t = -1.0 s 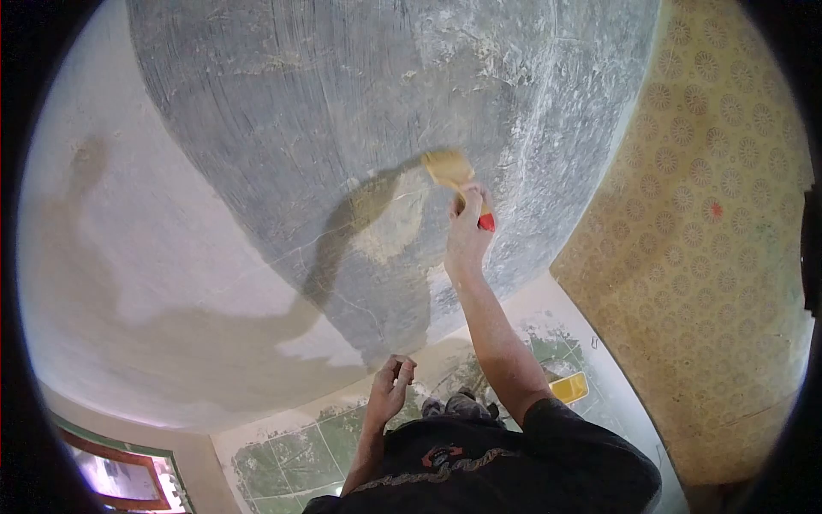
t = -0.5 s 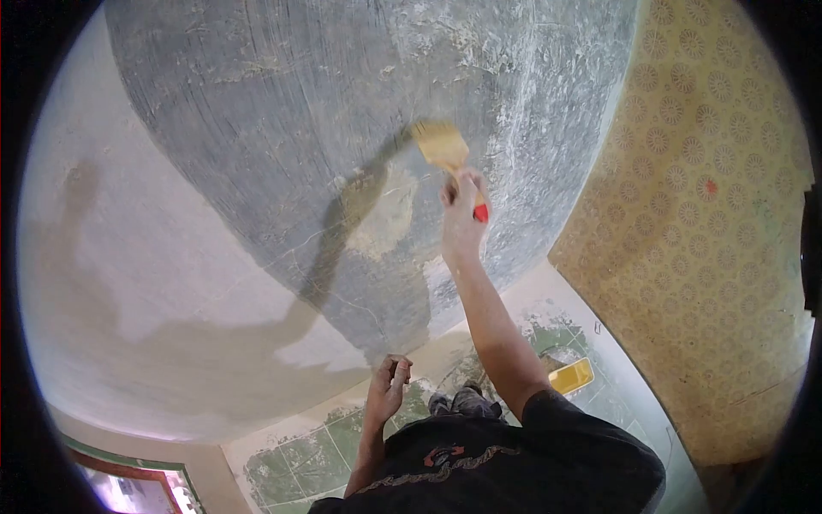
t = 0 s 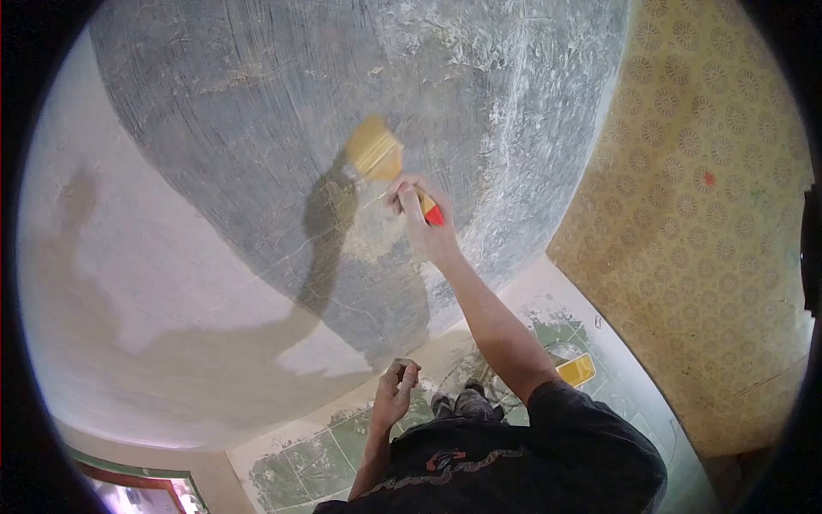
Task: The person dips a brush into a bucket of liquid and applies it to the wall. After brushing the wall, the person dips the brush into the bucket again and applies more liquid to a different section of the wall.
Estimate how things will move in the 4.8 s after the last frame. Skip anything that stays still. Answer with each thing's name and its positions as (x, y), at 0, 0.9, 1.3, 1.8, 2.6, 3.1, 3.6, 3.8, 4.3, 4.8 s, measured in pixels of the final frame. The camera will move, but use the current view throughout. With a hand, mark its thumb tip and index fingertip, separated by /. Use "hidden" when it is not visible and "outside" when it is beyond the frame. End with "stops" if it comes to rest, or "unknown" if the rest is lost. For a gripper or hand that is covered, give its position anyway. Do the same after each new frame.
wide wooden paintbrush with red tip: (389, 167) (412, 133) (438, 218) (418, 107) (454, 181) (477, 114) (476, 181) (473, 156) (476, 145) (498, 231)
left hand: (413, 366)/(418, 371) (397, 365)/(401, 368) (395, 365)/(399, 370) (397, 365)/(401, 368) (413, 360)/(419, 364) (439, 340)/(440, 346) (451, 342)/(453, 348) (460, 330)/(461, 336) stops
right hand: (414, 181)/(404, 184) (422, 127)/(410, 139) (453, 221)/(444, 227) (447, 117)/(434, 122) (473, 188)/(466, 192) (497, 130)/(481, 134) (480, 183)/(472, 186) (485, 168)/(475, 169) (487, 152)/(477, 153) (494, 224)/(490, 226)

